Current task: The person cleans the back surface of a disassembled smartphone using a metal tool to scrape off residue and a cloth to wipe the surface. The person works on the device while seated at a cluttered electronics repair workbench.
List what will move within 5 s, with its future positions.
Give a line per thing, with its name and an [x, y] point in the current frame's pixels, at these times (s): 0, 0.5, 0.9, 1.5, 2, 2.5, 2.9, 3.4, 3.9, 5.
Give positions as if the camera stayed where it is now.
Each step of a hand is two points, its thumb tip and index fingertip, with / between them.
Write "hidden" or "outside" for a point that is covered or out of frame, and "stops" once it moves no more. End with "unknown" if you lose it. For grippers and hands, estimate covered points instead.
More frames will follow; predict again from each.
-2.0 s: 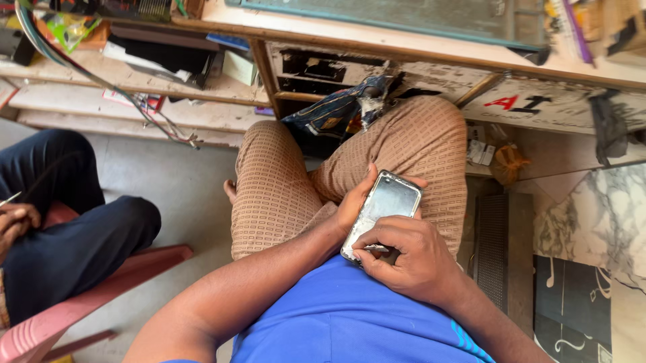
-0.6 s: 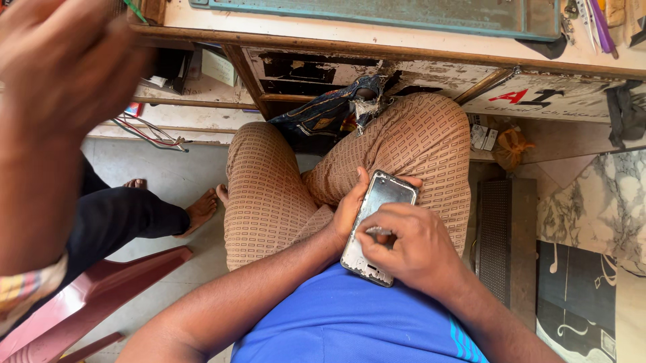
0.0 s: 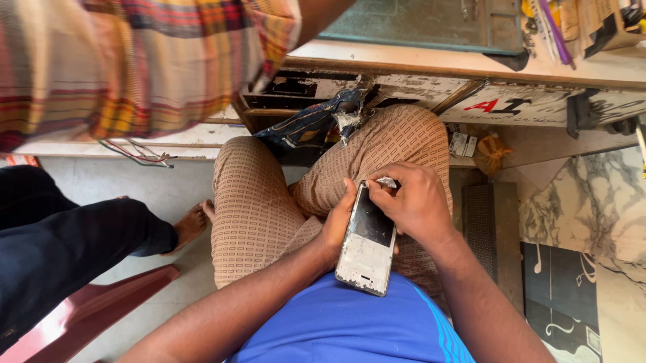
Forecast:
disassembled smartphone frame: [369, 238] [375, 240] [377, 235] [405, 221] [398, 220] [396, 221] [388, 216] [387, 218] [374, 213] [370, 190]
small metal scraping tool: [386, 183] [409, 185] [442, 174] [470, 171] [455, 169] [433, 171] [423, 179] [411, 188] [418, 192] [367, 176]
left hand: [343, 177]/[390, 198] [351, 177]/[402, 206] [348, 165]/[414, 179] [398, 153]/[436, 187] [386, 152]/[421, 187] [376, 150]/[413, 177] [357, 146]/[413, 150] [368, 159]/[411, 158] [328, 148]/[405, 149] [327, 154]/[379, 150]
right hand: [371, 186]/[374, 179] [391, 185]/[393, 183] [427, 170]/[422, 161] [445, 165]/[438, 161] [436, 162]/[427, 142] [416, 168]/[408, 157] [386, 185]/[386, 172] [393, 188]/[385, 181] [404, 190]/[393, 181] [353, 178]/[359, 170]

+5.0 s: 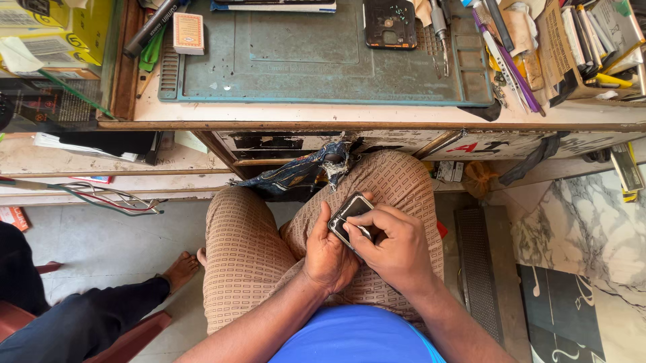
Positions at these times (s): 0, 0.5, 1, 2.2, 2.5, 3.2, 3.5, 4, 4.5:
disassembled smartphone frame: [364, 236] [362, 235] [361, 234] [371, 248] stops
small metal scraping tool: [360, 228] [356, 228] [354, 240] [373, 219] [370, 221] [370, 221] [377, 216] [373, 226] [376, 227]
right hand: [348, 230]/[352, 222] [342, 226]/[348, 218] [336, 237]/[337, 231] [357, 218]/[362, 210] [354, 219]/[358, 211] [353, 218]/[359, 211] [361, 212]/[366, 204] [353, 225]/[351, 219] [359, 228]/[358, 220]

